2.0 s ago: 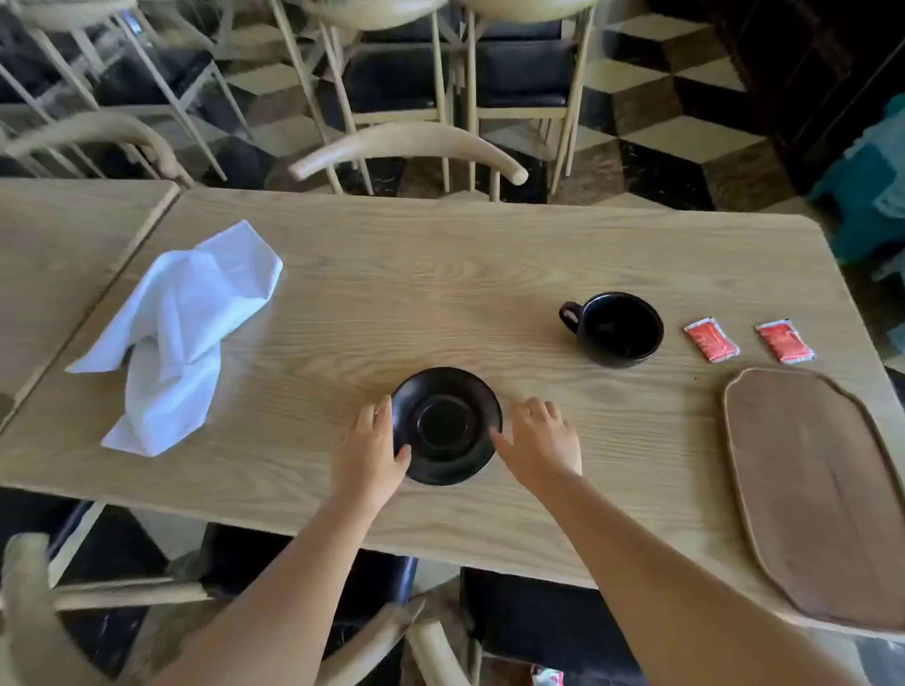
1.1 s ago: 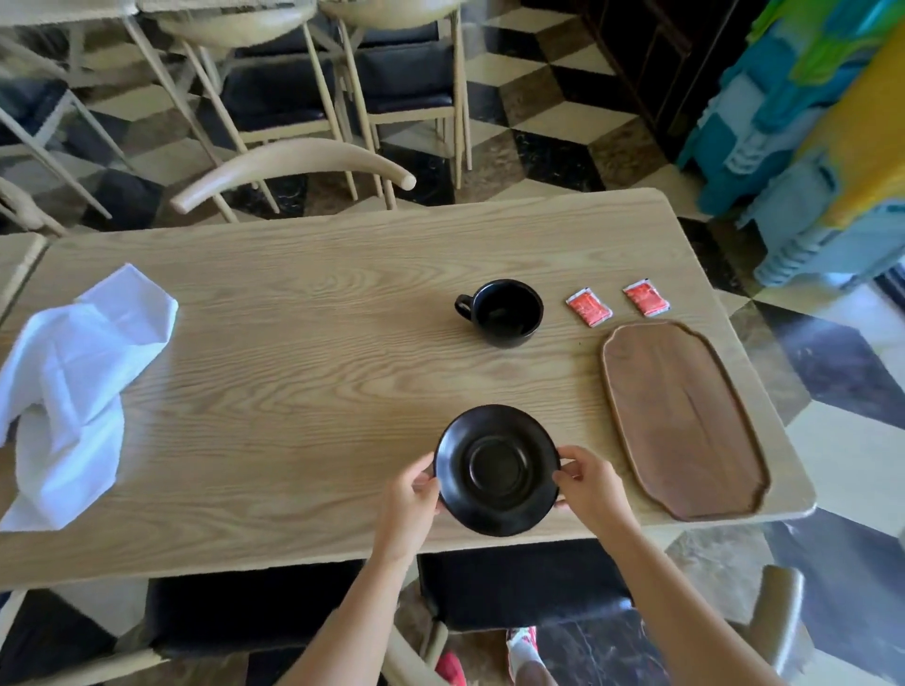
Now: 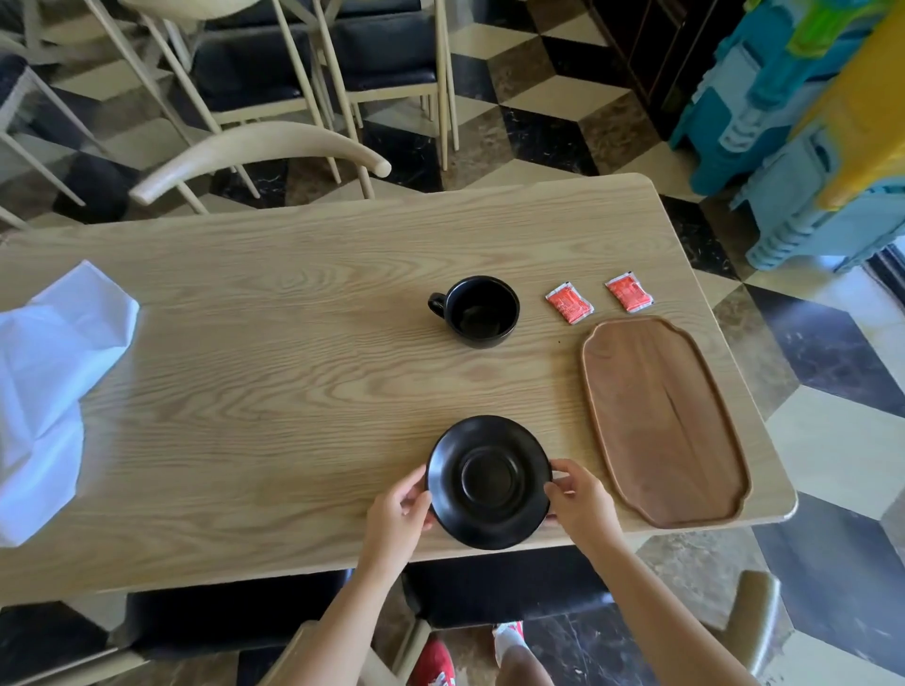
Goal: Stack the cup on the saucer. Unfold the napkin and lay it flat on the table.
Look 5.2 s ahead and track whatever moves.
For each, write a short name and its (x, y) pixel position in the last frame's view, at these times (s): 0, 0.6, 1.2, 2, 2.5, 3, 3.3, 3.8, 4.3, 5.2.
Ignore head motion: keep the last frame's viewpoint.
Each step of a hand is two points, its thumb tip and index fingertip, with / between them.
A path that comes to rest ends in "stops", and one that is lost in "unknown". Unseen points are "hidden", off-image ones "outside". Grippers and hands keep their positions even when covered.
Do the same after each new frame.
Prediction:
black cup: (481, 310) (481, 310) (482, 334) (488, 436) (491, 474) (489, 473) (490, 474) (515, 458) stops
left hand: (430, 492)/(426, 468) (456, 370)/(474, 320) (465, 359)/(449, 312) (446, 446)/(448, 416) (448, 483)/(453, 452) (449, 483)/(447, 447) (449, 485)/(440, 450) (206, 644)/(225, 631) outside outside/(5, 524)
right hand: (547, 486)/(541, 469) (519, 366)/(498, 319) (519, 356)/(510, 312) (528, 453)/(520, 412) (525, 489)/(522, 453) (524, 492)/(522, 454) (525, 482)/(539, 445) (256, 595)/(268, 550) outside (91, 584)/(74, 533)

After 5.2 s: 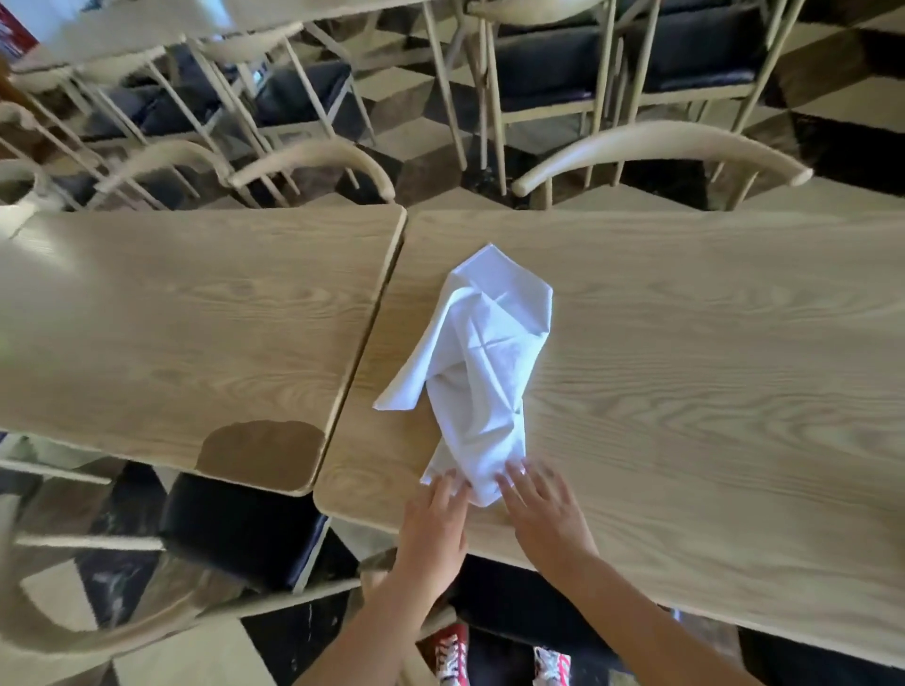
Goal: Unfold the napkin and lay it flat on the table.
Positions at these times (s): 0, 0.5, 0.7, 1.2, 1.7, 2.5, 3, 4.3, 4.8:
white cloth napkin: (478, 368) (492, 404) (462, 417) (430, 476) (437, 495) (638, 204) (587, 384) (588, 428) (589, 423)
left hand: (456, 524)/(468, 478) (482, 574)/(470, 532) (466, 532)/(469, 478) (409, 483)/(394, 520) (313, 444)/(312, 456) (371, 126)/(387, 144) (457, 485)/(462, 488) (498, 466)/(469, 421) (598, 435)/(604, 388)
right hand: (535, 561)/(513, 504) (495, 539)/(493, 548) (478, 501)/(474, 512) (526, 519)/(497, 522) (690, 514)/(662, 533) outside (722, 535)/(691, 502) (681, 521)/(699, 474) (680, 521)/(698, 475)

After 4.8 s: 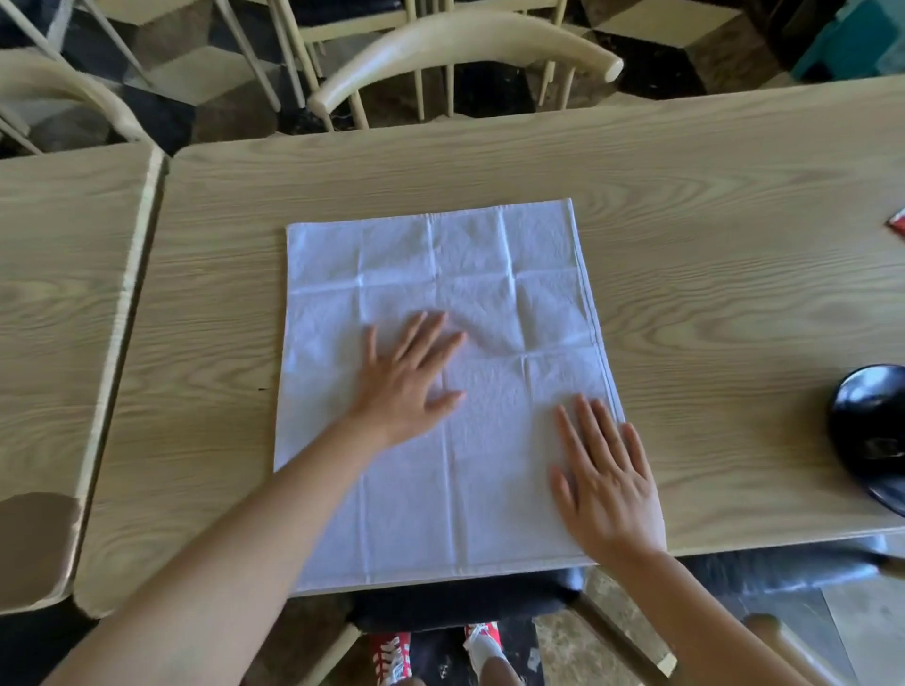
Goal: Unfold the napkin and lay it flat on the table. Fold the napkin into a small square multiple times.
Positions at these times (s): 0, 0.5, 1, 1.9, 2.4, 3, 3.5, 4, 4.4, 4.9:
white cloth napkin: (447, 389) (447, 389) (447, 389) (447, 389) (448, 380) (449, 447) (460, 475) (456, 442) (455, 434) (458, 433)
left hand: (459, 393)/(457, 335) (386, 299)/(370, 247) (384, 299)/(368, 247) (406, 550)/(408, 483) (358, 598)/(364, 561) (338, 599)/(318, 625) (319, 421)/(321, 428) (344, 355)/(348, 358) (336, 346)/(344, 344) (425, 371)/(417, 319)
right hand: (559, 465)/(568, 408) (564, 452)/(575, 402) (459, 310)/(442, 269) (555, 538)/(533, 467) (601, 558)/(573, 514) (609, 577)/(624, 623) (609, 422)/(621, 434) (566, 351)/(568, 351) (566, 335)/(566, 330) (489, 359)/(489, 315)

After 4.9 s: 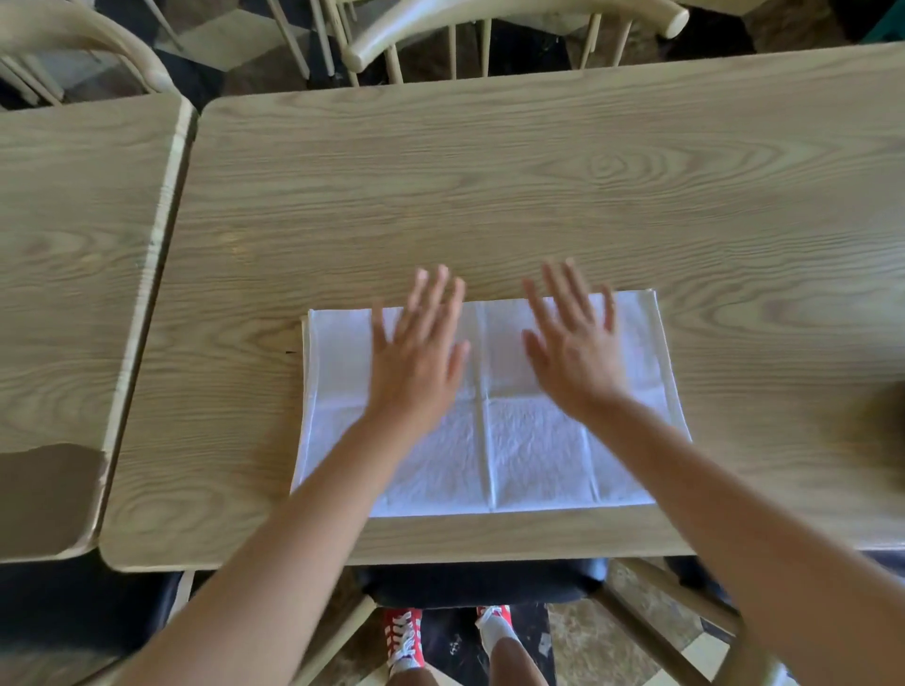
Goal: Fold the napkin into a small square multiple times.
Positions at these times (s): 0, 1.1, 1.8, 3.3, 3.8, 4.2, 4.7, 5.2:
white cloth napkin: (485, 403) (485, 403) (485, 403) (455, 435) (414, 424) (402, 432) (410, 437) (474, 417)
left hand: (459, 341)/(453, 285) (522, 373)/(505, 312) (383, 477)/(363, 415) (538, 323)/(523, 359) (336, 354)/(320, 373) (302, 382)/(303, 380) (302, 396)/(303, 369) (412, 378)/(404, 327)
right hand: (528, 331)/(530, 284) (583, 445)/(602, 385) (582, 469)/(601, 405) (535, 422)/(543, 430) (324, 453)/(322, 442) (292, 471)/(285, 449) (318, 532)/(322, 471) (426, 454)/(412, 430)

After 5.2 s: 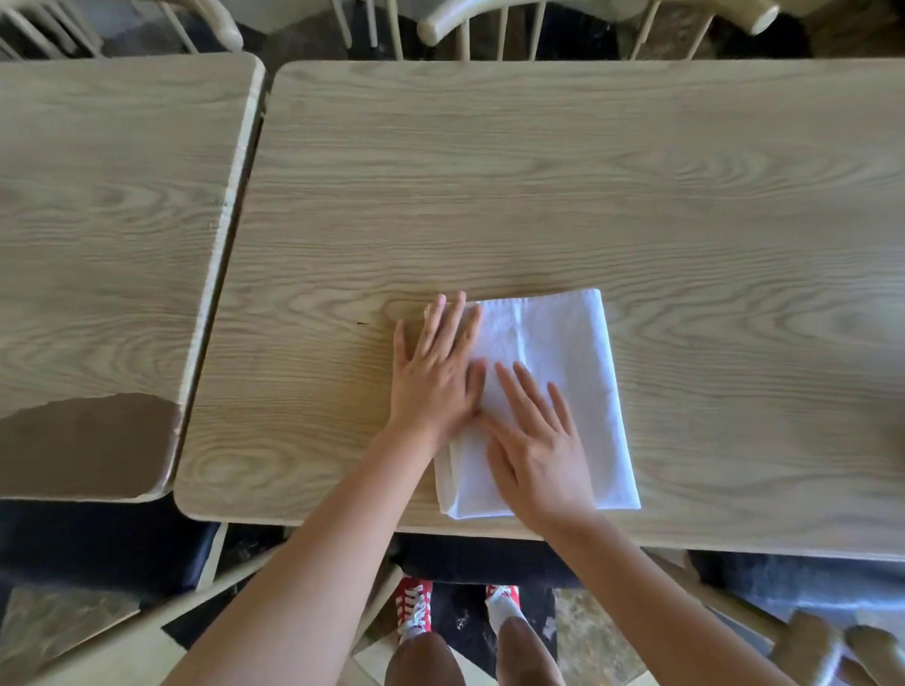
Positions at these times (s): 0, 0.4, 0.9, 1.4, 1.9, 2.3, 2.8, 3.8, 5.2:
white cloth napkin: (529, 403) (497, 410) (502, 410) (501, 406) (507, 413) (519, 443) (520, 455) (522, 402) (518, 398)
left hand: (480, 359)/(474, 308) (432, 370)/(433, 320) (428, 370)/(433, 317) (429, 371)/(433, 320) (491, 532)/(487, 445) (450, 564)/(483, 481) (412, 528)/(460, 462) (427, 421)/(429, 420) (487, 413)/(476, 354)
right hand: (497, 434)/(480, 409) (502, 374)/(517, 318) (468, 391)/(491, 328) (561, 474)/(578, 411) (563, 491)/(585, 424) (581, 583)/(586, 468) (617, 518)/(592, 478) (620, 407)/(620, 429) (550, 414)/(549, 349)

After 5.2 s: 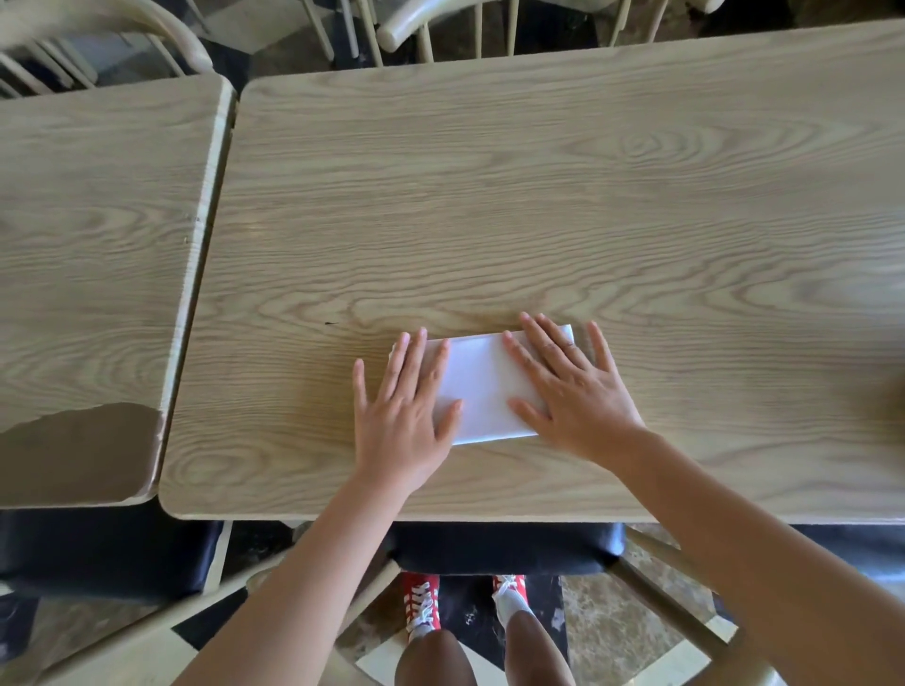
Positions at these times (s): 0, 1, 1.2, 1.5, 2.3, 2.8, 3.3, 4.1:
white cloth napkin: (485, 386) (507, 409) (507, 409) (506, 407) (510, 401) (504, 364) stops
left hand: (452, 402)/(440, 345) (567, 436)/(571, 347) (566, 431)/(570, 342) (471, 483)/(492, 411) (458, 444)/(486, 420) (452, 378)/(454, 402) (455, 357)/(451, 387) (496, 368)/(502, 317)
right hand: (514, 399)/(512, 335) (565, 493)/(548, 472) (567, 474)/(556, 468) (566, 464)/(554, 466) (589, 434)/(546, 420) (542, 367)/(559, 396) (545, 339)/(563, 383) (517, 356)/(521, 306)

